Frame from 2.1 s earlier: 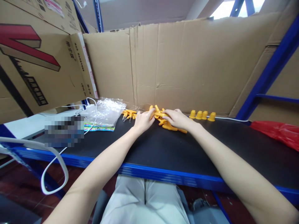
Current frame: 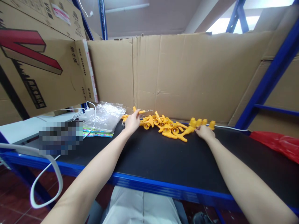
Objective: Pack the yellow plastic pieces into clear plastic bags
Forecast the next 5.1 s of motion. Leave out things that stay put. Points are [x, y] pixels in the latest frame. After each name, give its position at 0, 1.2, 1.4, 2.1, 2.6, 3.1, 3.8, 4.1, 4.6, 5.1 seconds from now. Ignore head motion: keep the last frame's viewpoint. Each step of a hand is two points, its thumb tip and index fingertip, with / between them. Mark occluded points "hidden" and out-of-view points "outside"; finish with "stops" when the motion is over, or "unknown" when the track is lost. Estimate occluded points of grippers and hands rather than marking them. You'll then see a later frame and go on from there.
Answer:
yellow T-handle corkscrew: [137, 112] [135, 109] [136, 105] [133, 117] hidden hidden hidden hidden hidden hidden
yellow plastic cap: [196, 127] [192, 125] stops
yellow T-handle corkscrew: [184, 134] [184, 134] [184, 134] [182, 134] [183, 134] [186, 133] [164, 122] [155, 123] stops
yellow plastic cap: [190, 129] [190, 129] [190, 129] [188, 130] [189, 130] [191, 124] [177, 117] [166, 122] stops
left hand: [140, 114]/[141, 109] [141, 112]/[139, 111] [143, 114]/[140, 106] [139, 118]/[136, 118] [132, 120]/[135, 118] [133, 119]/[134, 120] [167, 122]/[163, 118] [158, 125]/[156, 119] [157, 128]/[154, 123] [158, 126]/[155, 122]
right hand: [195, 129]/[196, 130] [193, 129]/[191, 127] [193, 129]/[191, 127] [187, 125]/[191, 130] [188, 124]/[192, 128] [188, 115]/[192, 120] [176, 109]/[178, 113] [164, 121]/[166, 122] [167, 125]/[165, 123] [170, 120]/[167, 119]

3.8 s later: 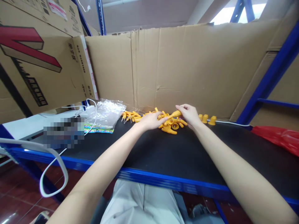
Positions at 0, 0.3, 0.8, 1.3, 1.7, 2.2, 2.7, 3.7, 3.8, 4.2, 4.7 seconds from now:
yellow T-handle corkscrew: [164, 119] [154, 120] [153, 121] [153, 120] [150, 117] [146, 112] [137, 109] [128, 115] [127, 115] hidden hidden
yellow plastic cap: [176, 114] [165, 119] [164, 119] [165, 118] [208, 108] [205, 124] [199, 123] stops
left hand: [166, 119]/[163, 114] [158, 122]/[156, 117] [156, 125]/[154, 120] [158, 123]/[155, 119] [151, 122]/[149, 125] [149, 119]/[149, 114] [141, 110]/[141, 110] [130, 117]/[132, 118] [129, 119]/[130, 120] [136, 116]/[138, 115] [144, 121]/[145, 120]
right hand: [175, 106]/[178, 110] [164, 118]/[166, 119] [167, 121]/[165, 120] [170, 117]/[166, 116] [204, 108]/[210, 108] [204, 127]/[206, 127] [201, 126]/[203, 125] [199, 128]/[199, 126] [199, 128]/[198, 126] [200, 128]/[199, 126] [193, 120]/[194, 121]

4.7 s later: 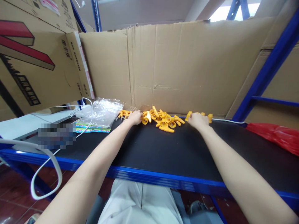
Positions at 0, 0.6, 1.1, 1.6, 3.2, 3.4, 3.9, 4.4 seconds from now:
yellow T-handle corkscrew: [143, 116] [148, 105] [153, 117] [151, 116] [152, 118] [149, 119] [147, 114] [144, 115]
yellow plastic cap: hidden [159, 112] [160, 118] [161, 117] [163, 116] [173, 111] [205, 121] [202, 120]
left hand: [141, 119]/[143, 119] [157, 107]/[158, 108] [154, 122]/[155, 116] [153, 120]/[152, 116] [154, 122]/[153, 121] [154, 122]/[151, 123] [149, 118]/[148, 120] [146, 117]/[148, 116]
right hand: [190, 118]/[191, 119] [157, 116]/[155, 109] [162, 119]/[161, 117] [164, 118]/[162, 116] [169, 116]/[164, 115] [176, 112]/[174, 109] [202, 121]/[206, 121] [201, 127]/[200, 125]

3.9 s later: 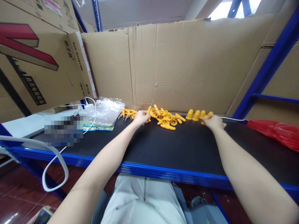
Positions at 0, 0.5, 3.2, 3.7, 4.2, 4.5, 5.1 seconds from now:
yellow T-handle corkscrew: [149, 113] [146, 113] [133, 113] hidden hidden hidden hidden
yellow T-handle corkscrew: hidden hidden hidden [137, 114] [133, 108] [138, 101] [150, 113]
yellow plastic cap: hidden hidden hidden hidden [138, 104] [146, 96] [160, 114]
left hand: [151, 116]/[150, 118] [148, 116]/[149, 114] [136, 117]/[136, 116] [139, 118]/[137, 116] [141, 106]/[138, 105] [146, 100]/[144, 96] [148, 112]/[153, 111]
right hand: [203, 118]/[207, 118] [202, 124]/[201, 123] [193, 121]/[193, 117] [193, 122]/[193, 117] [198, 120]/[198, 119] [185, 106]/[183, 106] [159, 117]/[159, 112]

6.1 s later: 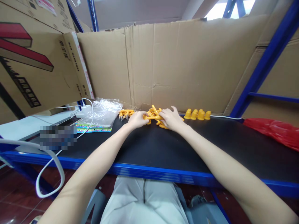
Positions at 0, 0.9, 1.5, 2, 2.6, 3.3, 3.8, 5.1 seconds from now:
yellow T-handle corkscrew: [147, 118] [127, 107] [128, 113] [128, 113] hidden hidden hidden hidden
yellow plastic cap: [160, 117] [204, 105] [211, 118] [208, 117] [208, 116] [208, 115] [208, 117] [208, 117]
yellow T-handle corkscrew: hidden hidden hidden hidden [144, 114] [143, 113] [162, 99] [150, 112]
yellow plastic cap: hidden [142, 119] [142, 119] [142, 119] [142, 119] [150, 113] [156, 108] [160, 119]
left hand: [148, 120]/[148, 117] [132, 110]/[130, 108] [132, 118]/[132, 112] [130, 117]/[131, 113] [131, 117]/[131, 112] [144, 112]/[141, 113] [155, 111]/[157, 101] [150, 117]/[153, 111]
right hand: [162, 118]/[159, 116] [200, 107]/[205, 107] [208, 122]/[211, 122] [207, 124]/[207, 123] [207, 123]/[206, 122] [205, 119]/[204, 117] [160, 108]/[157, 112] [161, 117]/[162, 124]

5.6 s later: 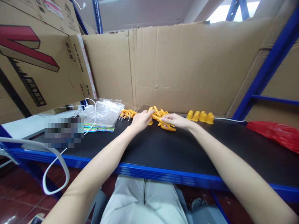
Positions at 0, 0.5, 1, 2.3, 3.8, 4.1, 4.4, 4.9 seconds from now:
yellow T-handle corkscrew: [151, 113] [150, 116] [148, 117] [147, 122] [133, 110] [135, 109] [137, 111] hidden
yellow plastic cap: [161, 119] [161, 119] [159, 118] [172, 110] [190, 119] stops
left hand: [150, 117]/[154, 111] [150, 119]/[153, 116] [148, 119]/[150, 117] [152, 122]/[148, 122] [137, 116]/[136, 108] [138, 114]/[138, 112] [139, 117]/[140, 114] [148, 114]/[148, 111]
right hand: [161, 120]/[163, 126] [159, 119]/[161, 123] [158, 121]/[160, 121] [174, 110]/[172, 109] [189, 122]/[194, 124] [189, 122]/[194, 124] [189, 122]/[193, 123] [192, 123]/[194, 119]

